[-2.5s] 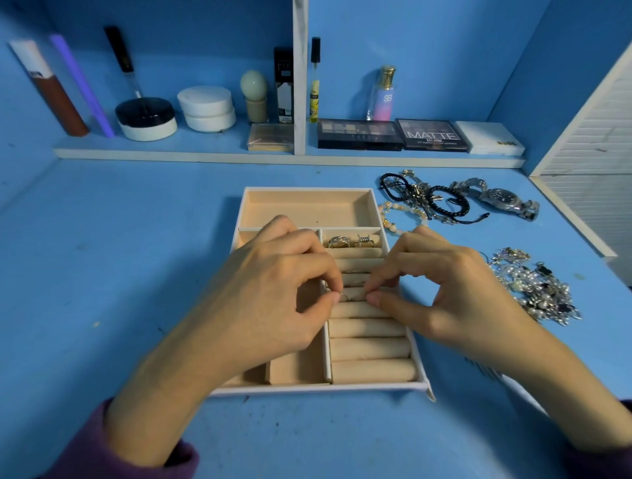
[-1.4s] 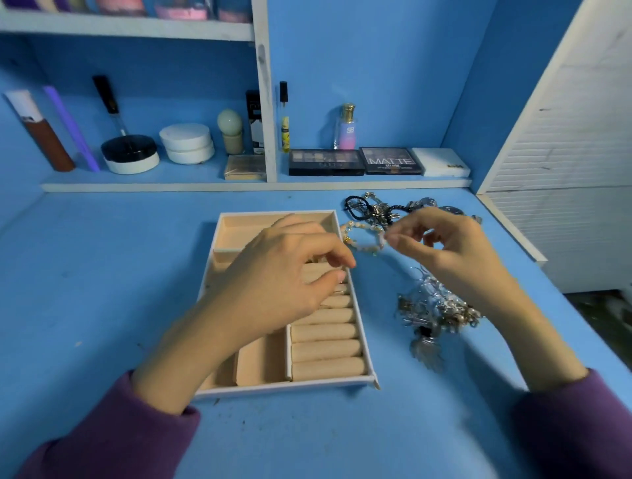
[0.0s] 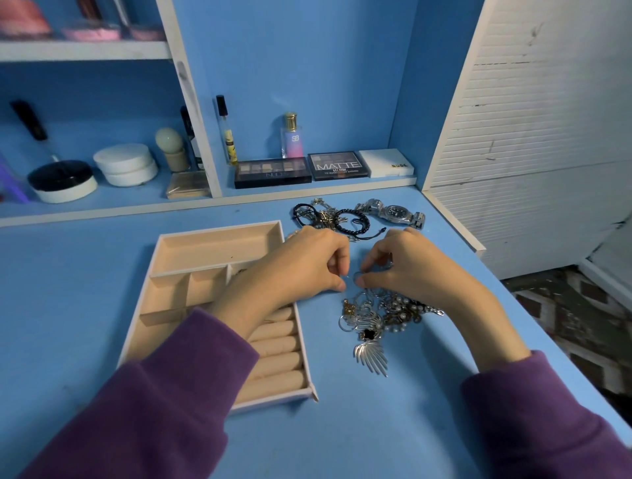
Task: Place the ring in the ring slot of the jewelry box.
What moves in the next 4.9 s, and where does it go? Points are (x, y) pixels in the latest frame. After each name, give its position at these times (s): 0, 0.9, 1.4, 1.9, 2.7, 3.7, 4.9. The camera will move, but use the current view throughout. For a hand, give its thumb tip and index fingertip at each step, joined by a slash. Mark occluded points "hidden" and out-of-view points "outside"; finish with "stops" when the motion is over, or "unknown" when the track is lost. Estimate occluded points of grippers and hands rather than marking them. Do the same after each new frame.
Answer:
thin metal ring: (347, 278) (254, 307) (250, 307) (254, 320) hidden (248, 311) hidden
thin metal ring: (357, 278) (277, 305) (270, 311) (275, 315) hidden (269, 307) hidden
left hand: (348, 287)/(347, 276) (252, 312)/(250, 307) (244, 305)/(246, 304) (253, 327)/(250, 326) (241, 335)/(255, 335) (262, 281)/(270, 266) (352, 269)/(361, 269)
right hand: (349, 281)/(358, 273) (280, 312)/(284, 308) (280, 319)/(272, 324) (286, 318)/(280, 320) (272, 308)/(275, 311) (336, 253)/(322, 257) (359, 267)/(371, 271)

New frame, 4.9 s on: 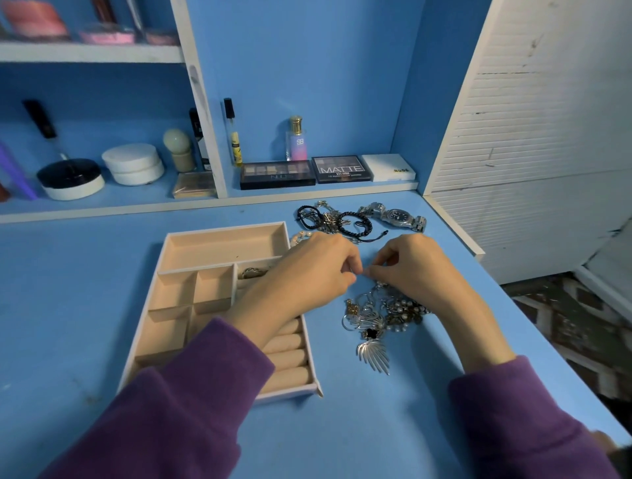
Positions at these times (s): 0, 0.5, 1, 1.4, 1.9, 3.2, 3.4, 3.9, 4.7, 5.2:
thin metal ring: hidden hidden hidden hidden (371, 288) (283, 288) (261, 315) (263, 328) (266, 328) (265, 333)
thin metal ring: hidden hidden (363, 269) (369, 241) (377, 232) (323, 268) (286, 302) (275, 327) (280, 326) (283, 331)
left hand: (355, 270)/(364, 270) (382, 297)/(377, 283) (364, 288)/(365, 286) (364, 289)/(363, 286) (382, 290)/(382, 286) (288, 294)/(282, 296) (266, 321)/(261, 320) (268, 329)/(261, 336) (270, 328)/(278, 320) (266, 334)/(265, 340)
right hand: (362, 269)/(374, 272) (367, 271)/(380, 277) (359, 266)/(372, 273) (369, 243)/(370, 239) (380, 232)/(376, 228) (326, 263)/(313, 251) (289, 303)/(278, 291) (286, 327)/(273, 322) (288, 330)/(280, 325) (288, 330)/(286, 332)

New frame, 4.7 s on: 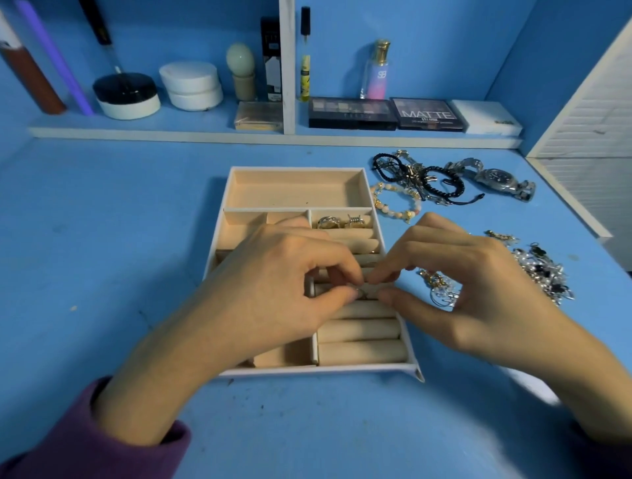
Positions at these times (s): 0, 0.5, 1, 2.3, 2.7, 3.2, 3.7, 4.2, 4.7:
thin metal ring: hidden hidden hidden hidden (463, 263) (468, 254) (465, 238) (358, 277) (338, 313)
thin metal ring: hidden hidden hidden hidden hidden hidden (467, 271) (378, 280) (348, 312)
left hand: (369, 292)/(372, 282) (356, 296)/(351, 303) (356, 298)/(351, 305) (451, 290)/(446, 297) (463, 259)/(456, 263) (461, 249)/(463, 256) (457, 236)/(461, 239) (362, 286)/(377, 260) (339, 309)/(346, 312)
right hand: (381, 295)/(371, 288) (377, 295)/(374, 296) (377, 291)/(372, 294) (470, 210)/(448, 210) (472, 225)/(459, 228) (460, 278)/(461, 257) (460, 278)/(471, 264) (376, 284)/(387, 280) (349, 321)/(350, 313)

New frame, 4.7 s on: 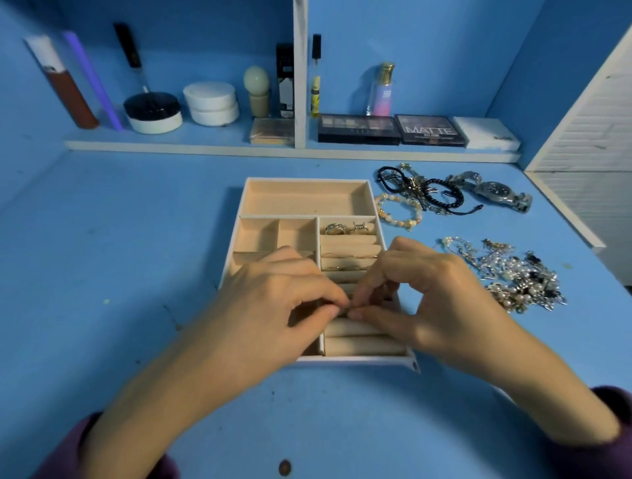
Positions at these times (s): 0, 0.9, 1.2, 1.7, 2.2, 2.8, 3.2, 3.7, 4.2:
thin metal ring: (352, 309) (357, 313) (372, 313) stops
thin metal ring: hidden hidden hidden hidden hidden hidden hidden (484, 248) (479, 229)
left hand: (344, 305)/(350, 309) (345, 310)/(356, 319) (347, 305)/(360, 297) (458, 237)/(477, 240) (488, 268)/(490, 271) (466, 246)/(473, 251) (482, 235)/(478, 244) (494, 231)/(489, 239) (482, 223)/(479, 229)
right hand: (353, 317)/(354, 310) (361, 316)/(353, 315) (366, 307)/(356, 297) (492, 216)/(474, 216) (511, 217)/(488, 214) (537, 233)/(501, 235) (543, 248)/(498, 254) (550, 247)/(493, 245) (532, 239)/(490, 243)

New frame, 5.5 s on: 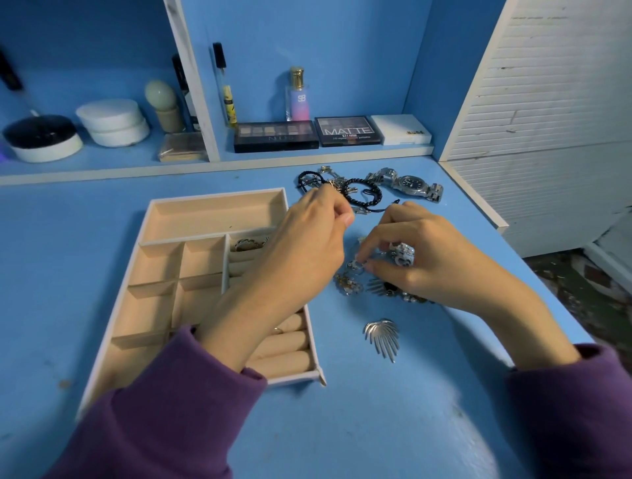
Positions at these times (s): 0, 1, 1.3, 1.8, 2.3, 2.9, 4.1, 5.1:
thin metal ring: (354, 215) (350, 211) (336, 212) (250, 311) (266, 348) (278, 353) (272, 352) (289, 356)
thin metal ring: (357, 265) (367, 224) (358, 233) (301, 319) (302, 328) (301, 326) (300, 326) (311, 331)
left hand: (350, 207)/(352, 213) (346, 200)/(348, 206) (333, 201)/(336, 207) (241, 296)/(241, 315) (258, 333)/(258, 346) (276, 356)/(281, 346) (271, 353)/(274, 354) (130, 251)/(152, 232)
right hand: (367, 263)/(355, 265) (373, 211)/(374, 223) (362, 222)/(365, 233) (297, 324)/(297, 323) (300, 333)/(300, 331) (296, 333)/(298, 332) (296, 332)/(298, 332) (300, 265)/(271, 233)

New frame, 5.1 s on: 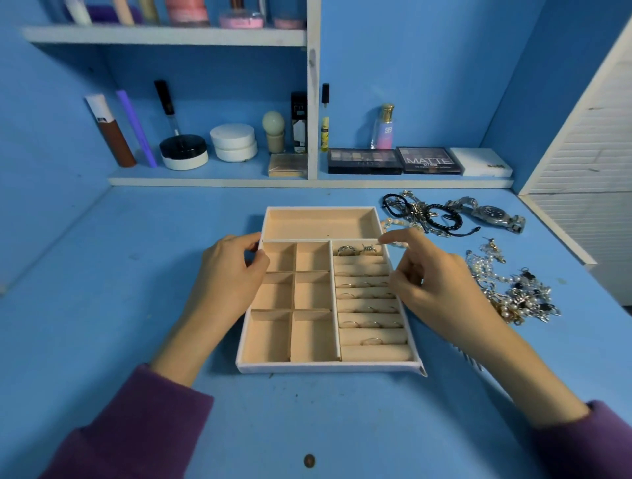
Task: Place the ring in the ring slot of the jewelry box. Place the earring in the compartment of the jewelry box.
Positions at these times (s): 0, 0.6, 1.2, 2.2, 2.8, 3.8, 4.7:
clear beaded earring: (476, 262) (476, 262) (458, 267) (464, 246) (470, 232) (463, 242) (467, 236)
left hand: (258, 245)/(271, 233) (273, 251)/(283, 234) (461, 260)/(467, 255) (464, 229)/(477, 219) (485, 208)/(492, 184) (452, 229)/(456, 217) (469, 203)/(476, 182)
right hand: (395, 274)/(375, 244) (406, 280)/(389, 247) (507, 246)/(487, 243) (501, 245)/(478, 245) (480, 255)/(462, 239) (498, 216)/(493, 222) (480, 242)/(463, 246)

